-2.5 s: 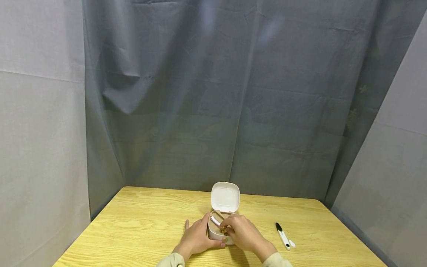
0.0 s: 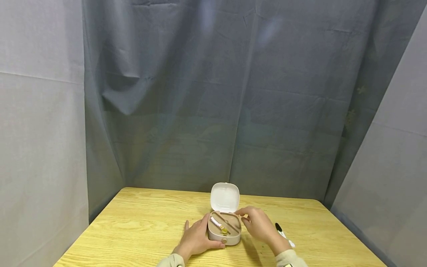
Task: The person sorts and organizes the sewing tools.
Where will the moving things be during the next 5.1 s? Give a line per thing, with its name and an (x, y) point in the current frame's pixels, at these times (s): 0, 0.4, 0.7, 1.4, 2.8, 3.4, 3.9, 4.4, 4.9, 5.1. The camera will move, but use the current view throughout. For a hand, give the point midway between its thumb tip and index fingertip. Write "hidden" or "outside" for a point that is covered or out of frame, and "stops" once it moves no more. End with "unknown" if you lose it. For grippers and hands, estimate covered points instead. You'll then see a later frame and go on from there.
white thread snips with black cap: (282, 234) (282, 234) (282, 234) (282, 234) (282, 234) (280, 230) (280, 230) (280, 230) (279, 226) (278, 224)
right hand: (245, 214) (250, 212) (252, 212) (262, 210) (279, 224) (282, 228) (282, 228) (281, 227) (281, 224) (280, 221)

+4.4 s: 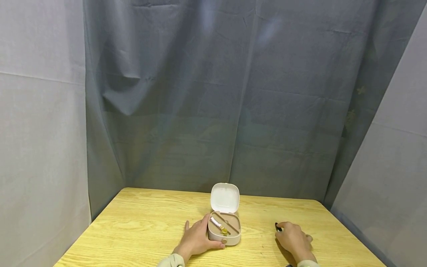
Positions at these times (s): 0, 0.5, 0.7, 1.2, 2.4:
white thread snips with black cap: (280, 230) (279, 226) (278, 224) (274, 220) (258, 217)
right hand: (281, 227) (281, 224) (280, 221) (275, 218) (260, 213)

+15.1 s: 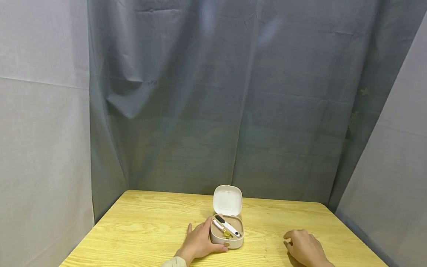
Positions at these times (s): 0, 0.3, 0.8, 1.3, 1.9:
right hand: (288, 239) (285, 238) (283, 232) (273, 225) (260, 218)

